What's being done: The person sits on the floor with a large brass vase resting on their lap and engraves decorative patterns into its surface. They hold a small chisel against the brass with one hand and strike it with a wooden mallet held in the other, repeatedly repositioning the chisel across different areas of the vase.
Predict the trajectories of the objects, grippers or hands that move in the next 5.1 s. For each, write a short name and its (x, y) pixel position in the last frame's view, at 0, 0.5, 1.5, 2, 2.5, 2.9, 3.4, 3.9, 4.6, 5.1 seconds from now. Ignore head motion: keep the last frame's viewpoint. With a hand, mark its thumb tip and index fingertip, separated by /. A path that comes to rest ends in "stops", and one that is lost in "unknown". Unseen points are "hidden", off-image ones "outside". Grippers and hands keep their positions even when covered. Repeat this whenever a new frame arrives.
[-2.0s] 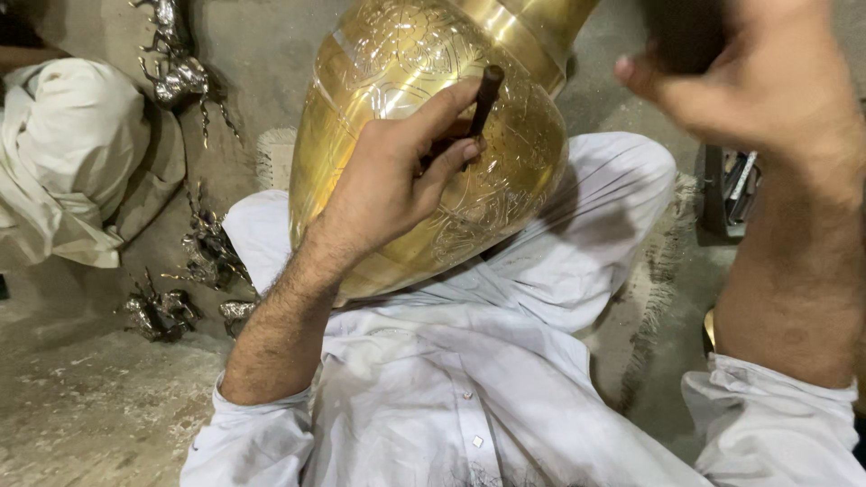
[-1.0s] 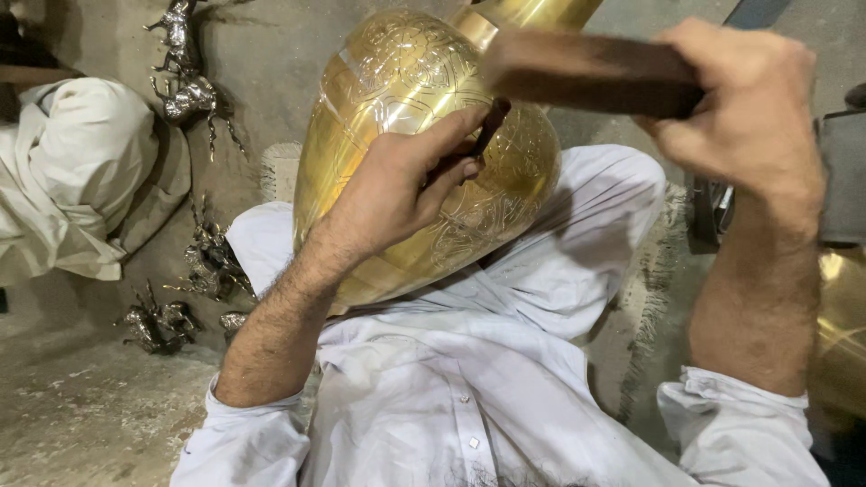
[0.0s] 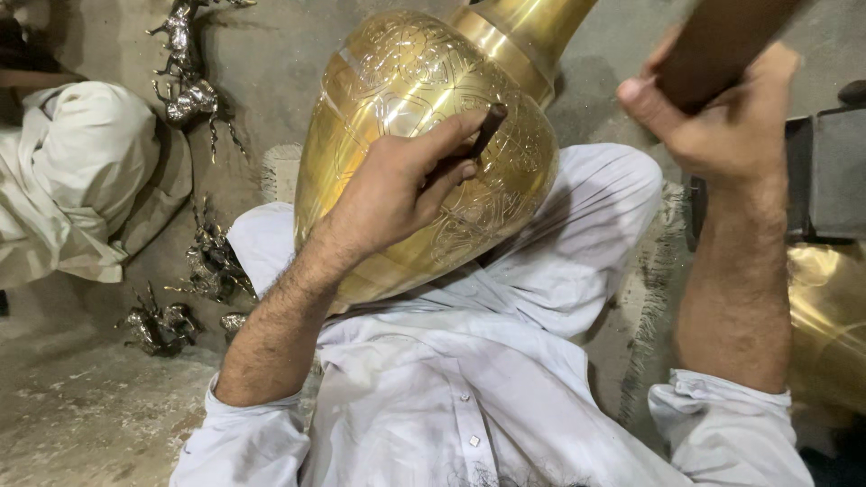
small dark metal chisel: (484, 133) (486, 139) (489, 157) (492, 161) (491, 173) (493, 177) (512, 197) (417, 129) (397, 162) (417, 160)
flat wooden mallet: (724, 43) (728, 48) (604, 115) (601, 125) (618, 135) (769, 130) (760, 193) (635, 167) outside (444, 75)
left hand: (475, 171)/(486, 113) (475, 173)/(487, 119) (474, 186)/(492, 142) (476, 190)/(497, 145) (466, 201)/(496, 152) (469, 206)/(499, 158) (478, 216)/(521, 187) (436, 167)/(446, 115) (416, 181)/(388, 144) (426, 187)/(402, 149)
right hand: (613, 104)/(631, 70) (609, 105)/(632, 80) (630, 131)/(653, 98) (630, 136)/(653, 104) (638, 133)/(675, 109) (631, 146)/(660, 124) (632, 181)/(668, 167) (579, 211)/(606, 189) (571, 70)/(561, 34) (499, 43)/(486, 25)

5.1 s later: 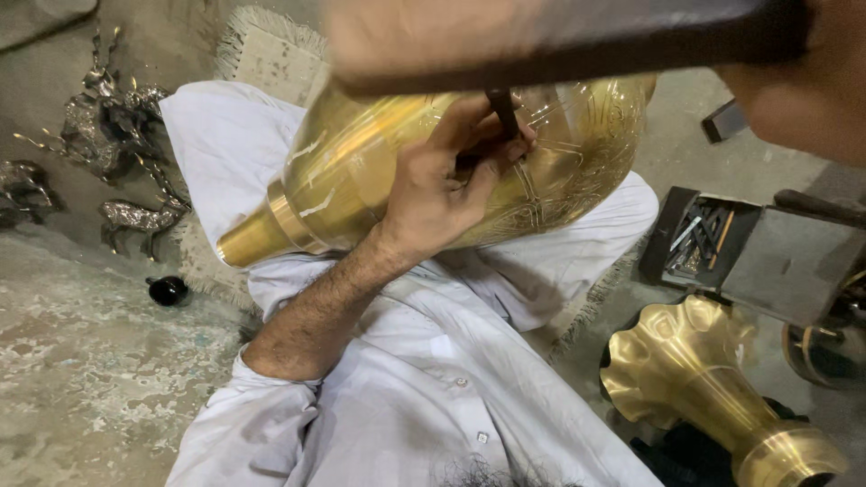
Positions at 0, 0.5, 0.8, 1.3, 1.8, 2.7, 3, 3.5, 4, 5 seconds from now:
small dark metal chisel: (507, 119) (513, 116) (510, 115) (512, 128) (513, 132) (514, 156) (514, 153) hidden hidden hidden
flat wooden mallet: (582, 41) (552, 24) (659, 2) (703, 8) (614, 11) (552, 93) (571, 54) (555, 128) (541, 119) (561, 156)
left hand: (498, 152)/(502, 101) (501, 155)/(506, 104) (499, 154)/(505, 102) (506, 160)/(507, 109) (508, 164)/(513, 126) (511, 177)/(518, 139) (507, 179)/(517, 144) (510, 185)/(518, 158) (501, 187)/(509, 161) (490, 201)/(492, 180)
right hand: (665, 40)/(661, 14) (658, 60)/(654, 6) (662, 59)/(654, 12) (658, 70)/(652, 19) (639, 67)/(649, 0) (686, 91)/(676, 23) (690, 98)/(693, 39) (684, 123)/(708, 62) (688, 145)/(704, 69) (682, 129)/(686, 94)

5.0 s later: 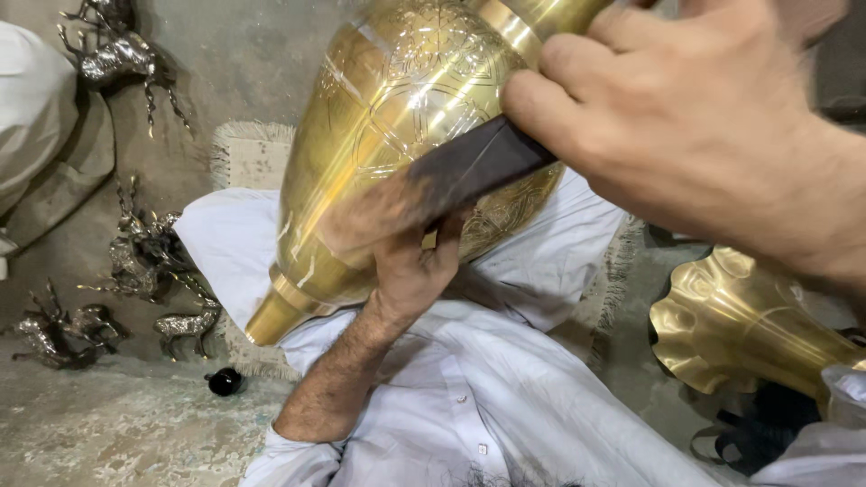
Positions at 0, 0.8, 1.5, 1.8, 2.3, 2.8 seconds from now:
small dark metal chisel: hidden hidden (590, 199) (573, 217) (578, 205) (579, 211)
flat wooden mallet: (467, 169) (539, 152) (565, 239) (607, 229) (613, 253) (686, 259)
left hand: (457, 219)/(449, 201) (433, 202)/(413, 180) (553, 197)/(621, 200) (532, 210)/(574, 221) (540, 207)/(574, 205) (539, 208)/(576, 214)
right hand: (562, 110)/(544, 83) (602, 144)/(616, 112) (529, 277)/(548, 266) (547, 249)/(572, 242) (564, 248)/(587, 244) (589, 251)/(623, 241)

